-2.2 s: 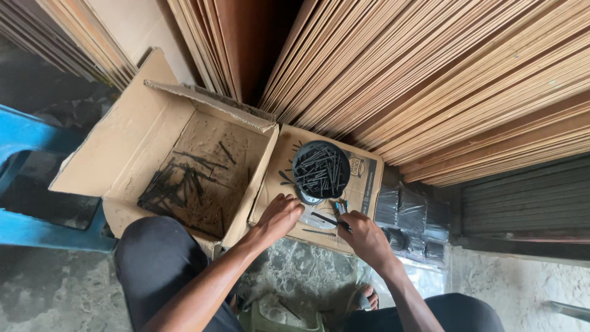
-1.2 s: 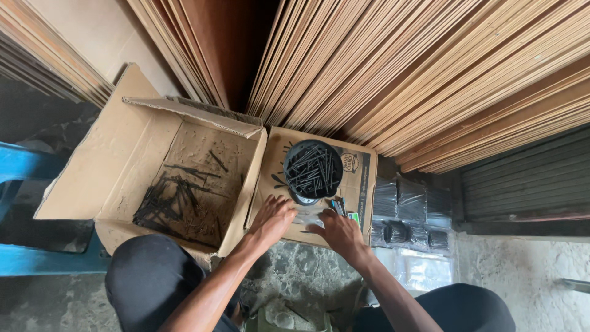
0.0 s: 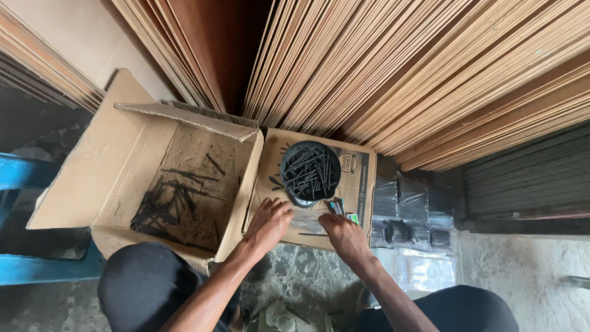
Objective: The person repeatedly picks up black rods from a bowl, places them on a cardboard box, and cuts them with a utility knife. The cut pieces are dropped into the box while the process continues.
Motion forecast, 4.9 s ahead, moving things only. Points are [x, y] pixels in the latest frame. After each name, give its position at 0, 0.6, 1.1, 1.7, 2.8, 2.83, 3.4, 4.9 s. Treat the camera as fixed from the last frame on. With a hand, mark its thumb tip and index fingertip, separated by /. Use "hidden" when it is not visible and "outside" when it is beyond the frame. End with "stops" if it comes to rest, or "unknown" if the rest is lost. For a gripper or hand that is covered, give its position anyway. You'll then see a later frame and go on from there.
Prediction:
small bunch of black rods: hidden hidden [325, 169] [325, 177] [317, 220] [318, 220] [301, 219] hidden
right hand: [323, 225]/[321, 227] [320, 182]/[323, 183] [324, 180]/[325, 184] [319, 192]/[323, 196] [334, 224]/[330, 222] [333, 224]/[329, 223] [309, 219]/[311, 221] [316, 180]/[314, 176]

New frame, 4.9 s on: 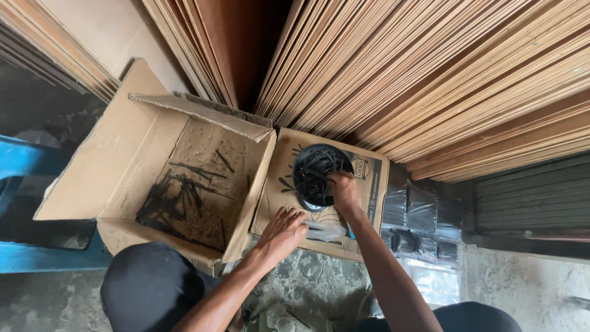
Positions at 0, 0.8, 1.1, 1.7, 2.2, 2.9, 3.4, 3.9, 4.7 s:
small bunch of black rods: hidden hidden hidden hidden hidden [336, 173] [332, 219] [323, 217] [318, 227]
left hand: [303, 233]/[299, 235] [303, 237]/[301, 233] [303, 235]/[301, 234] [293, 235]/[304, 231] [304, 234]/[300, 235] [295, 235]/[297, 232] [315, 241]/[307, 237] [311, 236]/[306, 239] [299, 232]/[295, 237]
right hand: [328, 184]/[326, 181] [328, 184]/[326, 182] [332, 186]/[330, 183] [334, 190]/[332, 182] [332, 188]/[331, 183] [334, 181]/[336, 176] [324, 228]/[326, 223] [318, 228]/[320, 220] [322, 232]/[322, 226]

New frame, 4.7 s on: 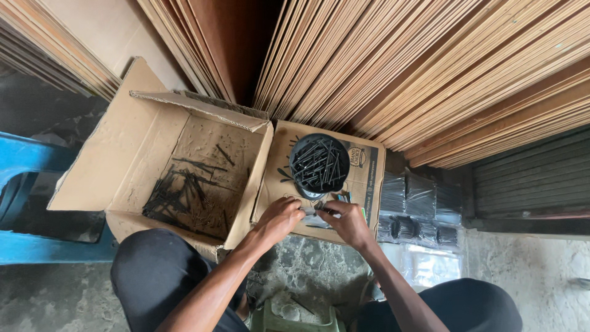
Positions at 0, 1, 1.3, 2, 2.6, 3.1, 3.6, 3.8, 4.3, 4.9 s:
small clear plastic bag: [313, 218] [313, 218] [314, 217] [322, 213] [319, 208] [321, 207] [321, 209] [320, 211] [321, 209] [314, 217]
small bunch of black rods: hidden hidden hidden hidden hidden hidden hidden hidden [336, 164] [317, 212]
left hand: [297, 217]/[294, 221] [304, 218]/[297, 223] [305, 219]/[297, 222] [301, 218]/[296, 220] [302, 215]/[297, 220] [305, 219]/[301, 223] [305, 222]/[301, 223] [308, 223]/[303, 225] [303, 219]/[303, 216] [297, 215]/[299, 217]
right hand: [318, 214]/[318, 208] [325, 222]/[326, 225] [326, 219]/[325, 224] [337, 193]/[333, 187] [309, 163]/[310, 157] [326, 171]/[322, 160] [320, 172]/[315, 169] [320, 173]/[316, 170] [334, 161]/[334, 156] [324, 218]/[320, 215]

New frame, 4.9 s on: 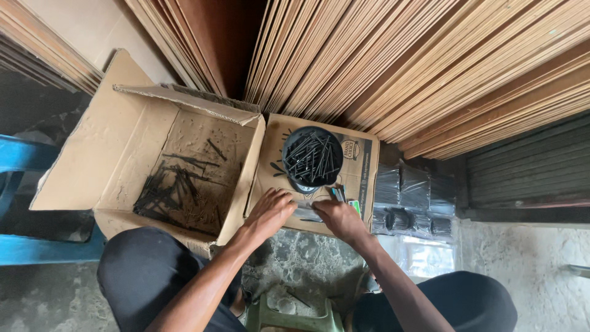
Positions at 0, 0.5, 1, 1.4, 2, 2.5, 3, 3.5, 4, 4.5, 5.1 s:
small bunch of black rods: hidden hidden hidden hidden hidden hidden hidden hidden hidden [322, 161] [334, 197]
right hand: [317, 212]/[312, 210] [308, 212]/[312, 214] [327, 212]/[322, 216] [325, 220]/[324, 224] [311, 168]/[316, 170] [303, 161]/[311, 164] [321, 168]/[332, 173] [327, 173]/[330, 179] [319, 170]/[323, 167] [327, 156]/[329, 168] [334, 201]/[338, 200]

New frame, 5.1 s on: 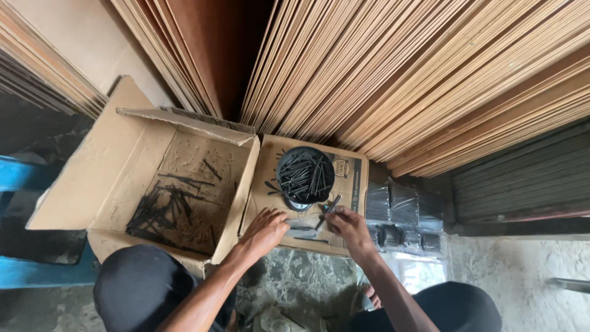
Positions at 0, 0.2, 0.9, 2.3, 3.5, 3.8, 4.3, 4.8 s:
small bunch of black rods: [327, 212] [320, 215] [297, 229] hidden hidden hidden hidden hidden
small bunch of black rods: hidden hidden hidden hidden [315, 179] [315, 177] [314, 170] [326, 210]
right hand: [327, 216]/[330, 215] [314, 216]/[315, 211] [307, 236]/[302, 234] [326, 200]/[325, 198] [322, 178]/[324, 183] [316, 180]/[319, 182] [313, 176]/[313, 175] [317, 220]/[317, 215]

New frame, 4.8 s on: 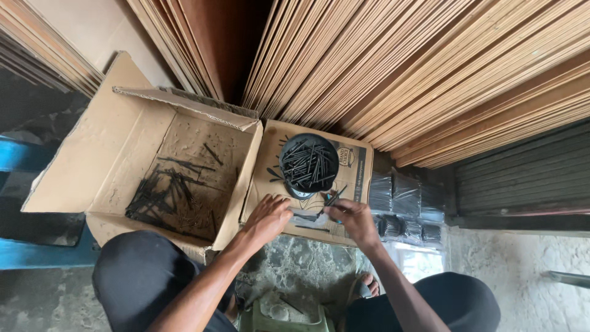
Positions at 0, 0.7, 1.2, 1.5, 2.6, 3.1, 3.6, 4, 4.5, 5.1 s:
small bunch of black rods: [332, 201] [303, 216] [300, 216] hidden hidden hidden hidden hidden hidden hidden
right hand: [322, 211]/[322, 206] [309, 223]/[310, 222] [310, 221]/[312, 223] [316, 218]/[317, 223] [323, 217]/[309, 215] [321, 183]/[320, 180] [315, 172]/[319, 176] [311, 175]/[321, 177] [311, 172]/[317, 174] [318, 169]/[308, 158]

